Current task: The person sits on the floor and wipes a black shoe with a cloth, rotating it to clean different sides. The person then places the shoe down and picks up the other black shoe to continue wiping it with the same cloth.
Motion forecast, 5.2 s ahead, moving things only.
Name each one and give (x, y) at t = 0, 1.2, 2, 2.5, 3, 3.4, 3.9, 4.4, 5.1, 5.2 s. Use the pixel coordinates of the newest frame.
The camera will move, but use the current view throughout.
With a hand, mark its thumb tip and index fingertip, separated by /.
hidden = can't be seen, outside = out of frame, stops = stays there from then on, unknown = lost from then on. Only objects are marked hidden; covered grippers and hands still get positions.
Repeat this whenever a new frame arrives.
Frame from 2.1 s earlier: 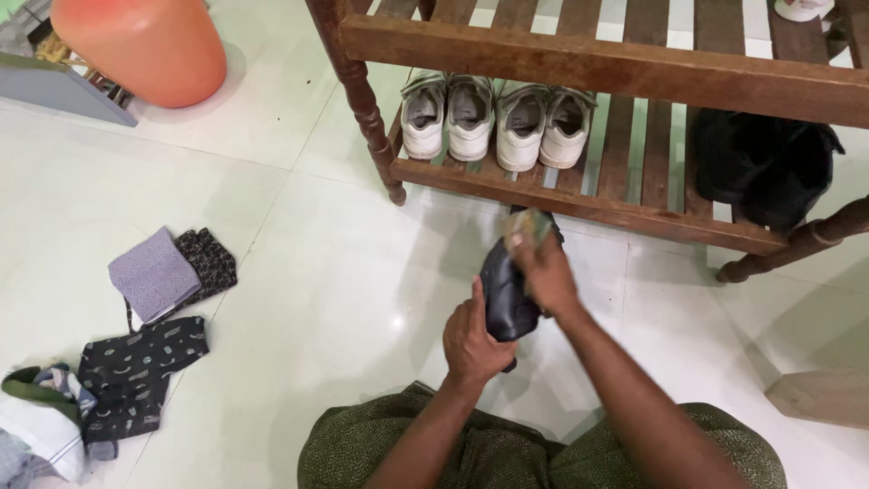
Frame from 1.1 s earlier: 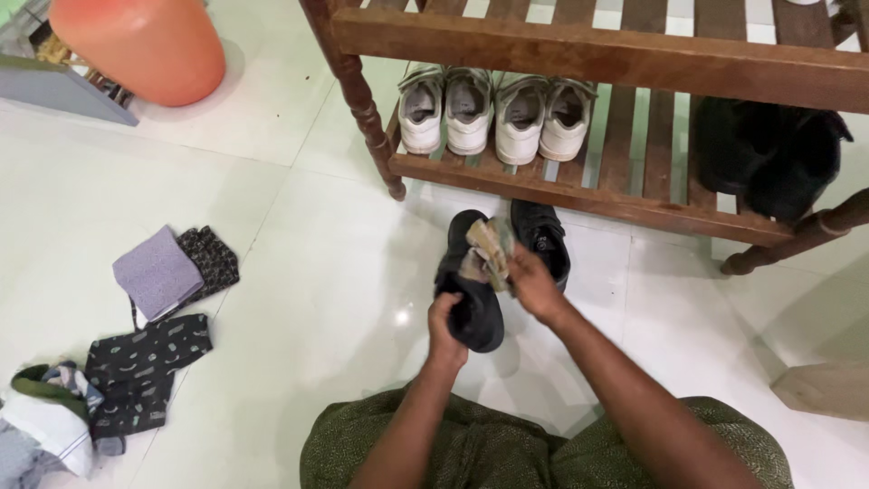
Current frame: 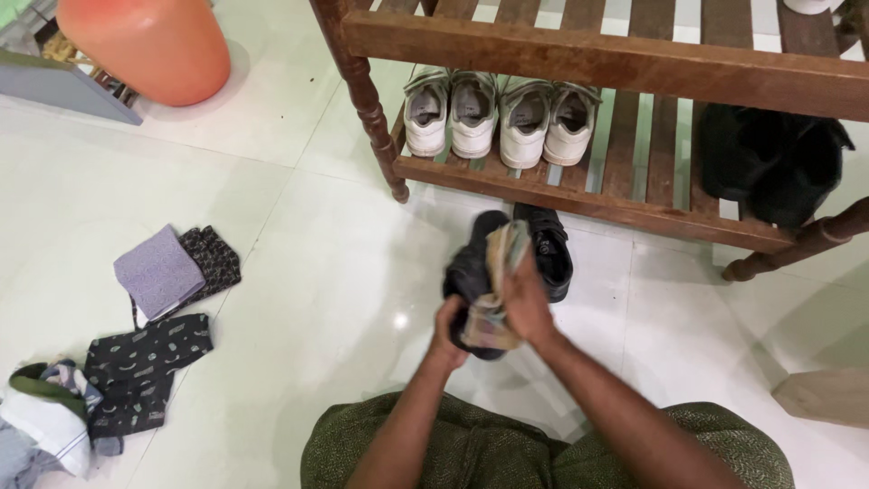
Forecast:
black velcro-strap shoe: (471, 278) (493, 303) (504, 297) (506, 296) (501, 285) (513, 297) (482, 243) (504, 278) (435, 256) (473, 266)
tan and teal wiping cloth: (498, 285) (510, 256) (523, 250) (538, 254) (581, 228) (525, 241) (507, 256) (569, 303) (515, 267) (525, 255)
folded lavender cloth: (159, 272) (154, 255) hidden hidden hidden hidden hidden hidden (74, 438) (74, 438)
folded black floral cloth: (212, 261) (202, 232) hidden hidden hidden hidden hidden hidden hidden hidden
left hand: (459, 295)/(481, 293) (256, 264)/(225, 250) (198, 377)/(169, 391) (469, 271)/(522, 268) (465, 271)/(499, 266) (483, 276)/(499, 263) (482, 272)/(487, 251) (457, 274)/(495, 261) (423, 261)/(392, 249) (459, 264)/(431, 249)
right hand: (502, 266)/(519, 226) (504, 266)/(494, 268) (522, 260)/(502, 265) (536, 252)/(525, 248) (604, 210)/(588, 200) (530, 256)/(520, 213) (468, 301)/(482, 248) (530, 262)/(514, 244) (537, 259)/(533, 236) (535, 254)/(541, 221)

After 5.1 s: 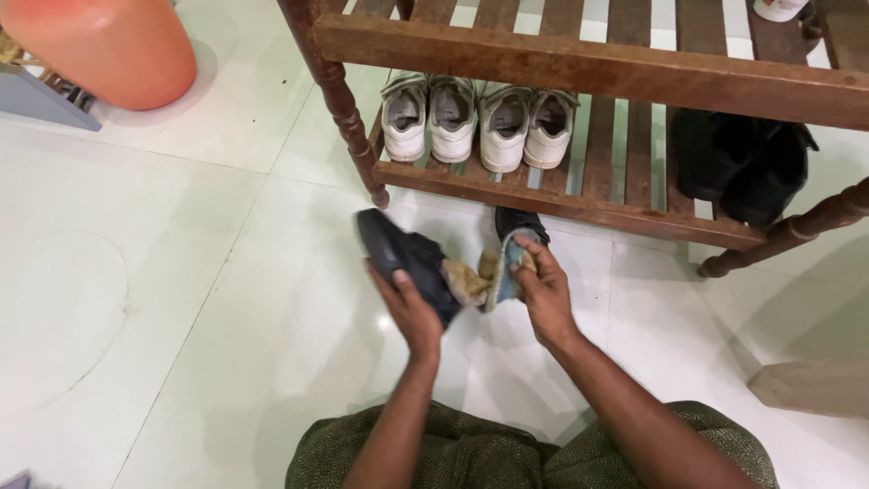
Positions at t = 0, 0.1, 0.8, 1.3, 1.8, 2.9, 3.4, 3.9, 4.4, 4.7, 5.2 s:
black velcro-strap shoe: (410, 265) (449, 274) (432, 277) (477, 291) (394, 271) (509, 325) (431, 277) (444, 259) (420, 253) (440, 270) (504, 321)
tan and teal wiping cloth: (492, 274) (500, 263) (494, 291) (519, 293) (470, 295) (515, 260) (485, 289) (506, 259) (449, 286) (517, 255) (529, 223)
left hand: (397, 271)/(366, 259) (434, 273)/(406, 258) (388, 265)/(427, 252) (437, 273)/(485, 267) (384, 289)/(365, 289) (486, 288)/(505, 286) (389, 279)/(415, 260) (458, 288)/(414, 263) (398, 270)/(424, 257) (396, 263)/(432, 253) (468, 293)/(510, 294)
right hand: (513, 266)/(508, 242) (509, 262)/(514, 228) (514, 272)/(520, 243) (516, 267)/(507, 242) (479, 280)/(475, 282) (540, 259)/(511, 230) (490, 310)/(479, 308) (498, 267)/(498, 261) (472, 312)/(442, 307) (535, 268)/(518, 240) (542, 242)/(530, 228)

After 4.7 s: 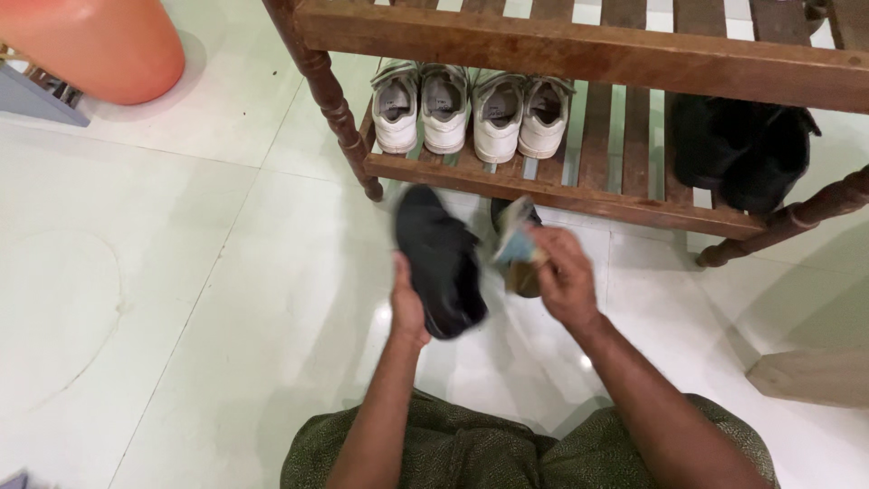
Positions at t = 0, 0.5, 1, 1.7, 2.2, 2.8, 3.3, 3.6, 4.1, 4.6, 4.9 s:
black velcro-strap shoe: (440, 262) (505, 314) (436, 267) (453, 248) (473, 275) (496, 296) (441, 267) (382, 261) (506, 295) (522, 307) (446, 297)
tan and teal wiping cloth: (517, 247) (530, 215) (487, 286) (507, 278) (472, 251) (517, 213) (493, 289) (465, 305) (505, 231) (519, 204) (456, 253)
left hand: (396, 256)/(433, 245) (468, 286)/(511, 287) (397, 273)/(420, 255) (476, 287)/(428, 250) (456, 282)/(468, 262) (456, 265)/(495, 267) (400, 266)/(432, 248) (374, 275)/(361, 267) (500, 289)/(482, 266) (479, 269)/(508, 258) (405, 286)/(451, 260)
right hand: (536, 261)/(519, 232) (544, 234)/(531, 220) (490, 300)/(476, 303) (514, 260)/(507, 265) (475, 282)/(461, 260) (526, 247)/(526, 216) (492, 295)/(479, 285) (477, 315)/(464, 286) (509, 256)/(511, 224) (538, 203)/(516, 175) (495, 245)/(476, 224)

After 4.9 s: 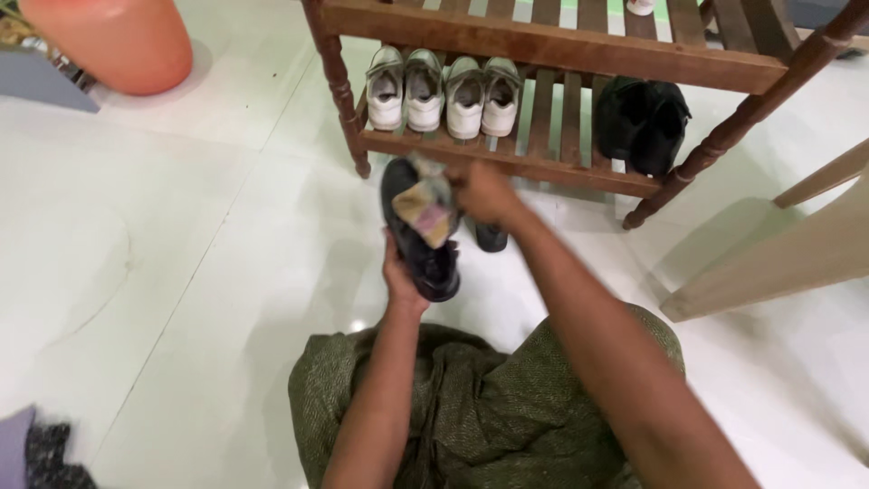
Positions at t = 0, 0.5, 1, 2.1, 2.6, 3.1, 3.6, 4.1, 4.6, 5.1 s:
black velcro-strap shoe: (418, 242) (391, 254) (408, 221) (445, 239) (384, 230) (465, 230) (459, 253) (391, 228) (451, 225) (391, 215)
tan and teal wiping cloth: (426, 204) (447, 242) (459, 220) (492, 181) (440, 249) (477, 182) (464, 184) (453, 246) (462, 181) (429, 244)
left hand: (385, 231)/(422, 213) (368, 263)/(383, 243) (441, 239)/(429, 224) (425, 249)/(443, 237) (350, 234)/(372, 216) (462, 243)/(436, 213) (439, 239)/(445, 227) (365, 238)/(372, 225) (447, 236)/(420, 209) (366, 232)/(393, 219)
right hand: (456, 195)/(441, 181) (446, 283)/(435, 253) (453, 241)/(456, 241) (505, 188)/(493, 167) (456, 263)/(439, 257) (481, 208)/(478, 184) (471, 209)/(463, 193) (454, 242)/(443, 241) (458, 211)/(462, 179) (456, 266)/(435, 267)

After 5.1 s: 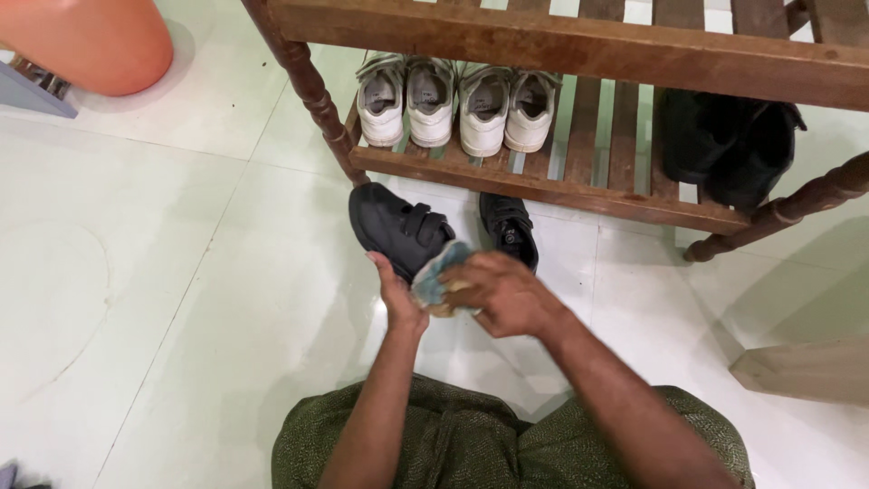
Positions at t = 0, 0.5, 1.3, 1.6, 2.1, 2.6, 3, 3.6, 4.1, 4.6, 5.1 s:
black velcro-strap shoe: (401, 234) (467, 274) (414, 233) (456, 247) (436, 239) (431, 225) (467, 276) (415, 253) (435, 234) (418, 223) (430, 248)
tan and teal wiping cloth: (443, 278) (483, 202) (476, 274) (484, 273) (480, 269) (439, 253) (479, 225) (481, 273) (477, 287) (431, 253) (496, 224)
left hand: (369, 258)/(404, 235) (424, 255)/(476, 251) (436, 255)/(403, 229) (470, 276)/(429, 230) (459, 266)/(407, 224) (457, 268)/(412, 223) (473, 284)/(458, 228) (390, 262)/(406, 240) (452, 269)/(395, 239) (414, 264)/(405, 233) (386, 240)/(425, 229)
right hand: (476, 306)/(450, 309) (498, 227)/(487, 200) (478, 269)/(470, 273) (479, 265)/(471, 266) (480, 261)/(474, 258) (468, 279)/(437, 262) (485, 251)/(489, 220) (479, 278)/(460, 257) (471, 267)/(462, 270) (466, 270)/(434, 261) (506, 246)/(492, 228)

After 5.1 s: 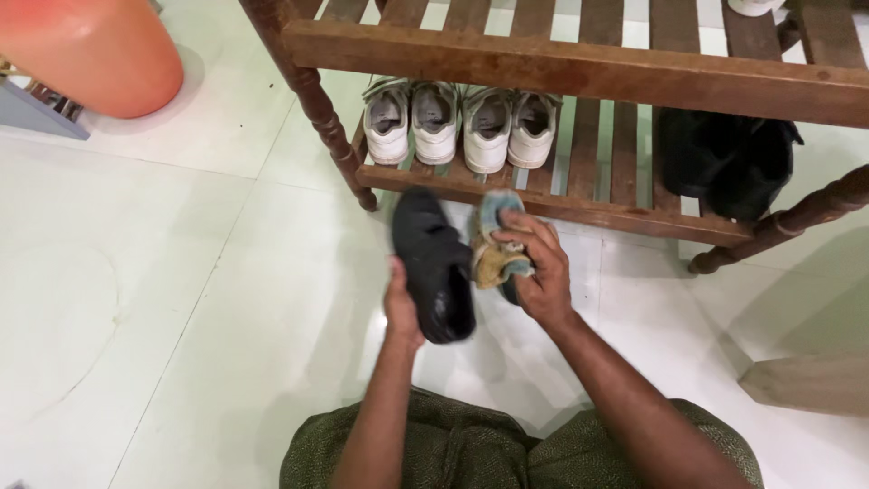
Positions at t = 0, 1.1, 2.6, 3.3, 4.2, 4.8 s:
black velcro-strap shoe: (434, 265) (479, 293) (473, 275) (460, 272) (495, 272) (411, 262)
tan and teal wiping cloth: (498, 242) (470, 238) (472, 218) (509, 217) (501, 205) (483, 255)
left hand: (391, 258)/(429, 247) (447, 277)/(443, 259) (472, 285)/(440, 250) (419, 263)/(453, 257) (477, 284)/(458, 248) (371, 262)/(404, 244)
right hand: (509, 262)/(495, 245) (483, 265)/(484, 228) (484, 255)/(480, 219) (517, 243)/(513, 214) (507, 237)/(513, 206) (511, 271)/(499, 253)

